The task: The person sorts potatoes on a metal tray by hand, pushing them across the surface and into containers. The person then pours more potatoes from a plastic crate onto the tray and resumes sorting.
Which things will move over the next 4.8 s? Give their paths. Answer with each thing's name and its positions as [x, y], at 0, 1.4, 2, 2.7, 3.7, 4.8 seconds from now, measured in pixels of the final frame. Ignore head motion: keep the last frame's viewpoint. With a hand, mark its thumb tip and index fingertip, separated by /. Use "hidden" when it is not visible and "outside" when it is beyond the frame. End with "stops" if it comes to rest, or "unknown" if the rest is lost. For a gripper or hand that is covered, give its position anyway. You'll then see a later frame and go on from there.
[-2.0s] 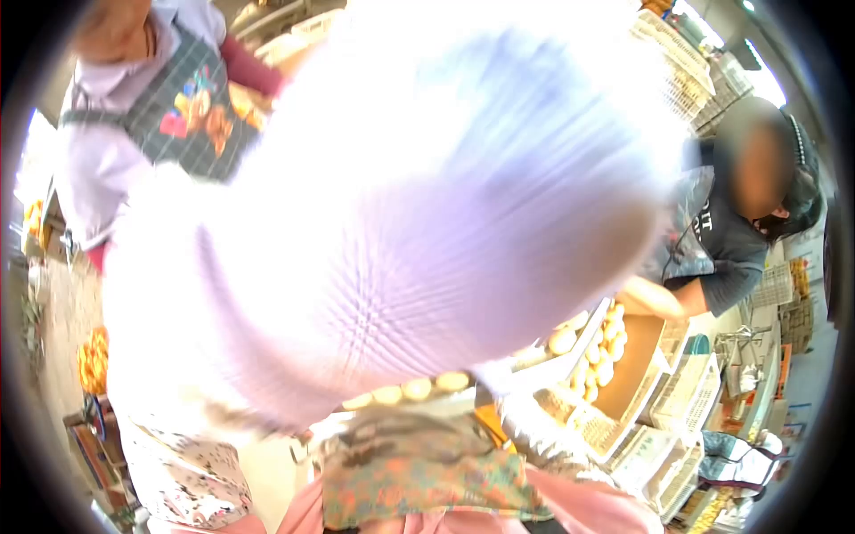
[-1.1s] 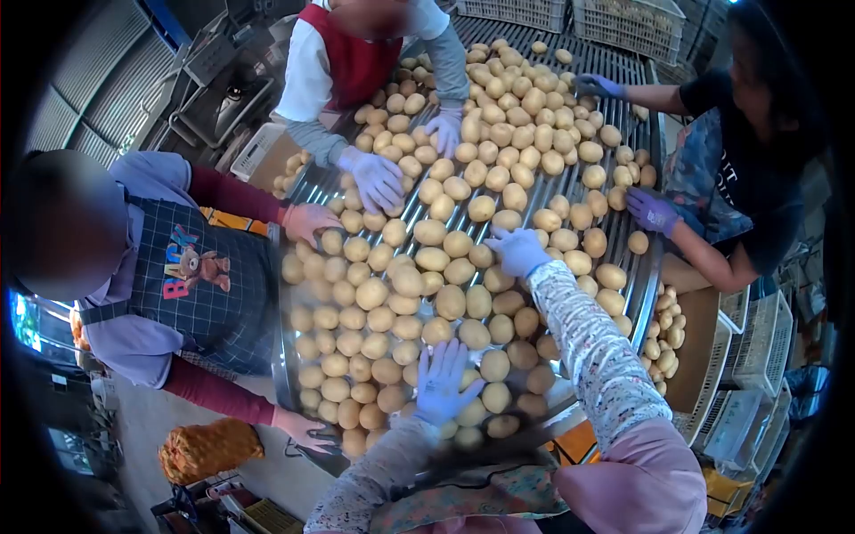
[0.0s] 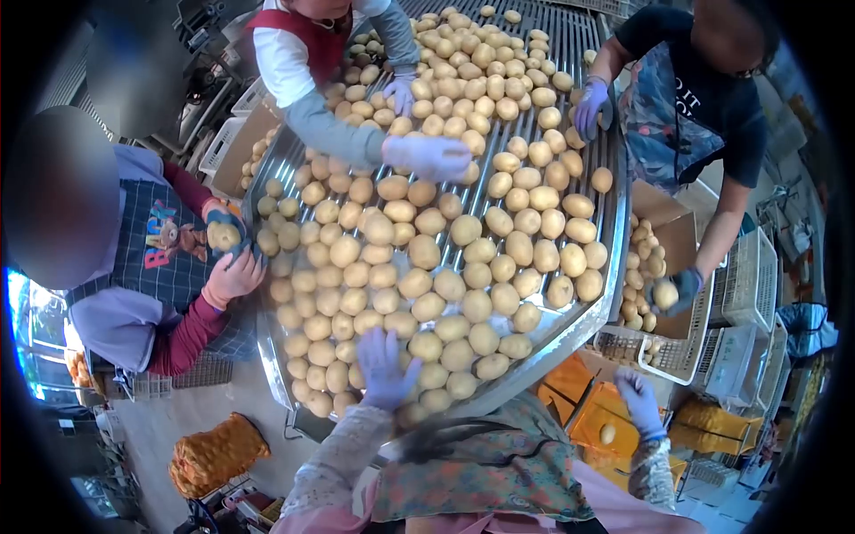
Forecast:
pile of yellow potatoes: [421, 307] [388, 313] [347, 331] [349, 318] [384, 335] [376, 329]
left hand: [424, 364]/[403, 332] [409, 372]/[404, 342] [409, 385]/[390, 353] [415, 298]/[399, 270] [410, 419]/[391, 389] [388, 412]/[368, 384]
right hand: [613, 387]/[612, 374] [491, 367]/[483, 337] [470, 365]/[447, 339] [469, 381]/[455, 363] [471, 384]/[449, 352] [459, 375]/[439, 340]

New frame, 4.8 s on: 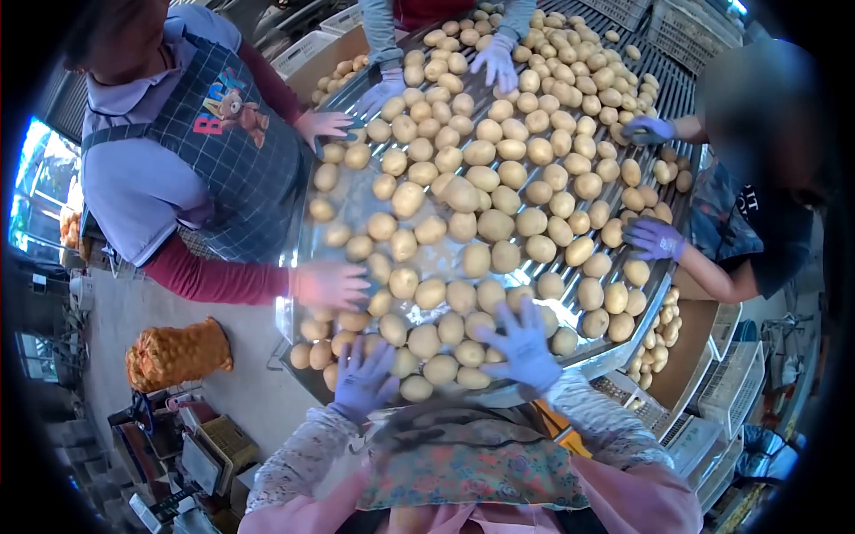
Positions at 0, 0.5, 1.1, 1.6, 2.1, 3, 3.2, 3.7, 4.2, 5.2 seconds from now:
pile of yellow potatoes: [441, 294] [448, 279] [439, 295] [439, 283] [440, 286] [450, 301] [454, 284] [503, 274] [481, 304] [481, 323]
left hand: [397, 378]/[389, 343] [439, 338]/[427, 298] [417, 370]/[413, 335] [428, 319]/[409, 289] [441, 303]/[415, 269] [426, 382]/[421, 344] [448, 369]/[430, 332] [503, 292]/[475, 254] [470, 369]/[459, 331] [425, 380]/[413, 344]
right hand: [484, 365]/[481, 325] [529, 320]/[521, 303] [502, 308]/[501, 270] [465, 364]/[453, 337] [518, 231]/[519, 203] [510, 365]/[510, 325] [466, 362]/[450, 332] [597, 272]/[617, 251] [570, 295]/[589, 269] [534, 345]/[555, 308]

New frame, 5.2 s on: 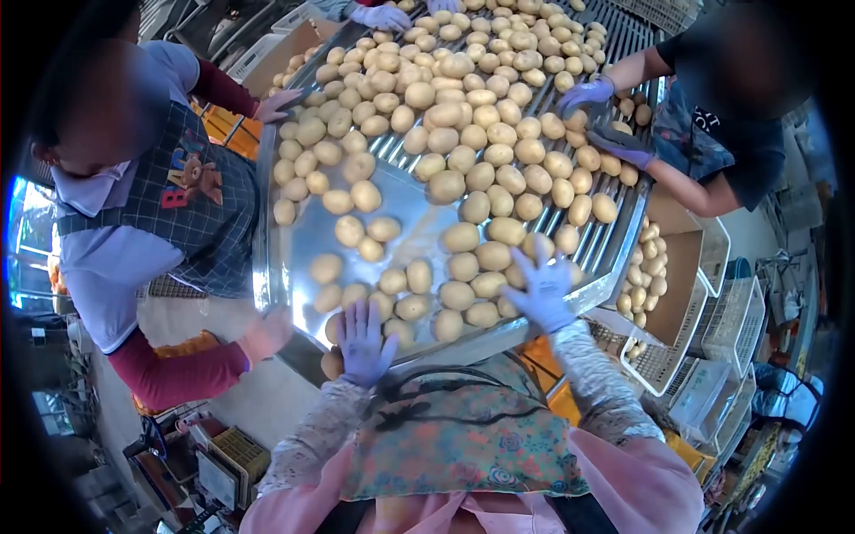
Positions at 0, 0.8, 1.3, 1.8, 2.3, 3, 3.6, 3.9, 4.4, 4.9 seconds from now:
pile of yellow potatoes: [448, 274] [434, 239] [402, 250] [397, 248] [397, 233] [438, 229] [399, 259] [389, 266] [384, 235] [386, 246]
blemished yellow potato: hidden hidden hidden hidden hidden hidden [498, 307] [496, 309] [477, 321] [661, 275]
left hand: [403, 341]/[384, 306] [471, 296]/[466, 256] [420, 309]/[400, 276] [437, 309]/[420, 274] [482, 280]/[465, 241] [460, 187]/[446, 159] [395, 296]/[370, 262] [425, 344]/[412, 304] [436, 266]/[426, 238] [420, 309]/[410, 276]
right hand: [506, 290]/[519, 248] [519, 227]/[523, 193] [436, 296]/[429, 264] [480, 173]/[487, 151] [535, 234]/[535, 215] [518, 291]/[513, 273] [624, 277]/[642, 252] [491, 312]/[479, 273] [478, 329]/[474, 301] [645, 284]/[663, 267]

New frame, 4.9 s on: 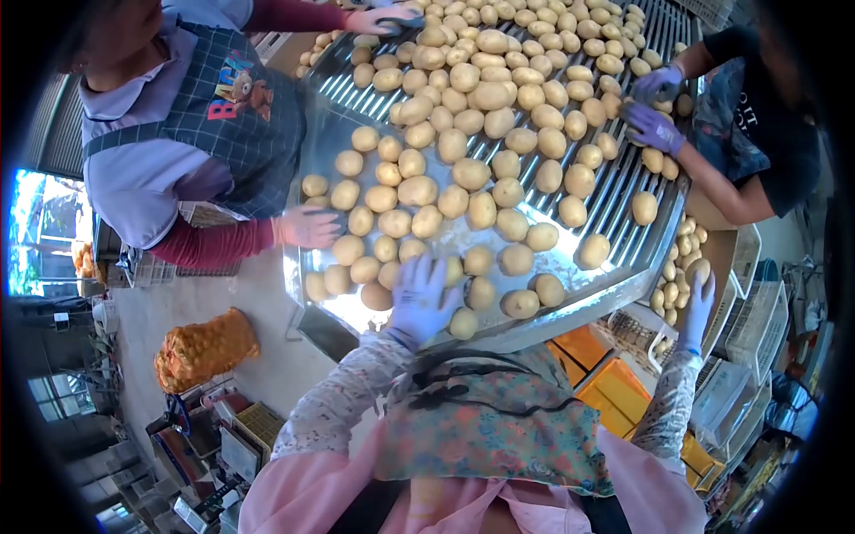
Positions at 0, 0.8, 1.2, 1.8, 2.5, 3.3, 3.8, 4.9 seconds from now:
pile of yellow potatoes: [427, 227] [416, 236] [449, 238] [456, 221] [424, 244] [435, 226] [417, 236] [411, 239]
left hand: [460, 293]/[452, 259] [423, 306]/[397, 271] [475, 283]/[459, 249] [441, 304]/[429, 266] [409, 301]/[384, 270] [468, 312]/[455, 271] [468, 289]/[426, 257] [440, 304]/[423, 268]
right hand: [682, 280]/[700, 264] [518, 251]/[511, 239] [632, 272]/[642, 250] [545, 324]/[549, 291] [469, 327]/[460, 280] [513, 215]/[504, 183] [510, 229]/[500, 203] [505, 241]/[507, 217]

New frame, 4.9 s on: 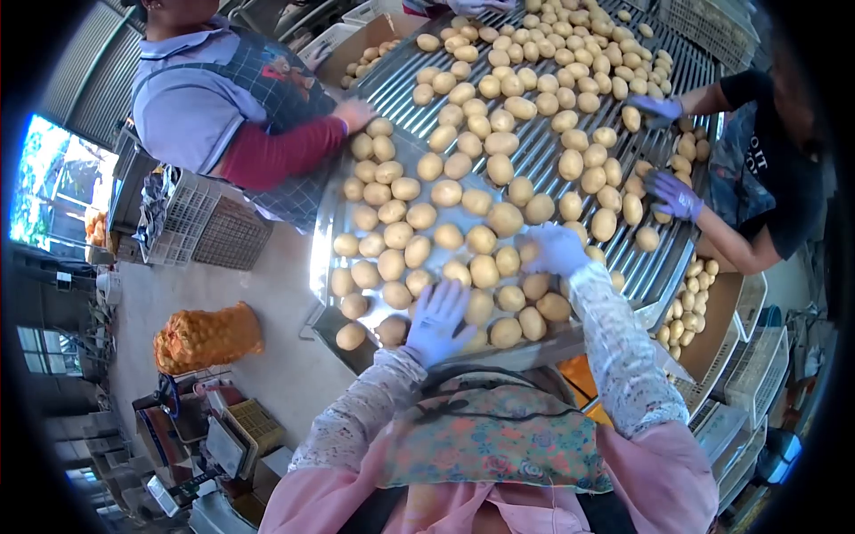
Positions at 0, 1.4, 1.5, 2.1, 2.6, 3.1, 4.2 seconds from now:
pile of yellow potatoes: [441, 254] [467, 240] [460, 235] [447, 233] [456, 229] [446, 244] [447, 218]
left hand: [461, 318]/[449, 282] [474, 263]/[460, 227] [497, 265]/[485, 229] [408, 286]/[387, 259] [466, 236]/[434, 210] [407, 331]/[388, 299] [445, 302]/[429, 270]
right hand: [528, 265]/[531, 243] [577, 241]/[582, 213] [564, 238]/[569, 207] [457, 336]/[439, 310] [554, 188]/[562, 160] [488, 316]/[479, 283] [470, 342]/[448, 323]

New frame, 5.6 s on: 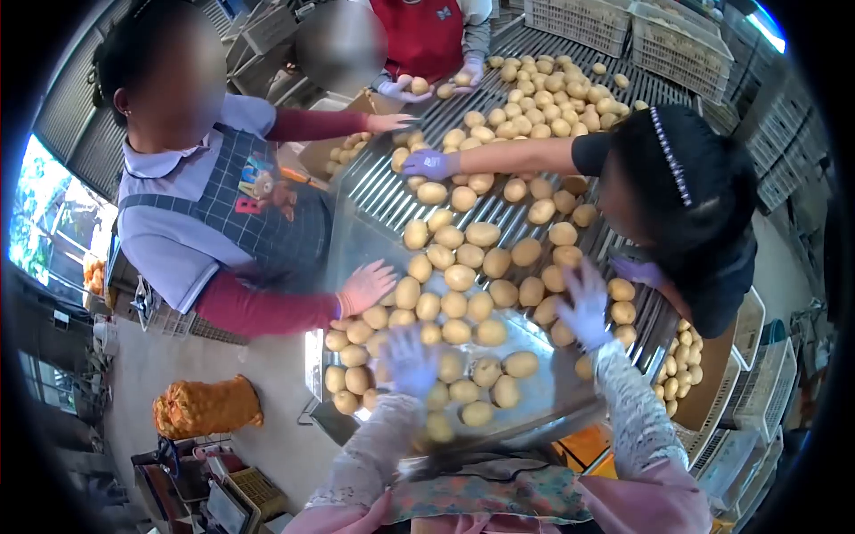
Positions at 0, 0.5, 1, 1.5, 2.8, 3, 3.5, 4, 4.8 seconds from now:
pile of yellow potatoes: [448, 320] [412, 336] [425, 331] [420, 328] [405, 337] [412, 349] [418, 321] [436, 325] [424, 339]
left hand: [436, 349]/[407, 327] [425, 427]/[418, 399] [448, 399]/[434, 366] [452, 413]/[436, 378] [455, 396]/[450, 365] [416, 437]/[409, 410] [431, 385]/[416, 355] [469, 376]/[457, 343] [402, 385]/[389, 353]
right hand: [551, 306]/[559, 277] [486, 393]/[478, 354] [546, 372]/[546, 349] [535, 371]/[547, 331] [494, 349]/[492, 312] [490, 406]/[479, 372] [444, 446]/[426, 429] [533, 362]/[545, 325] [513, 371]/[514, 359]

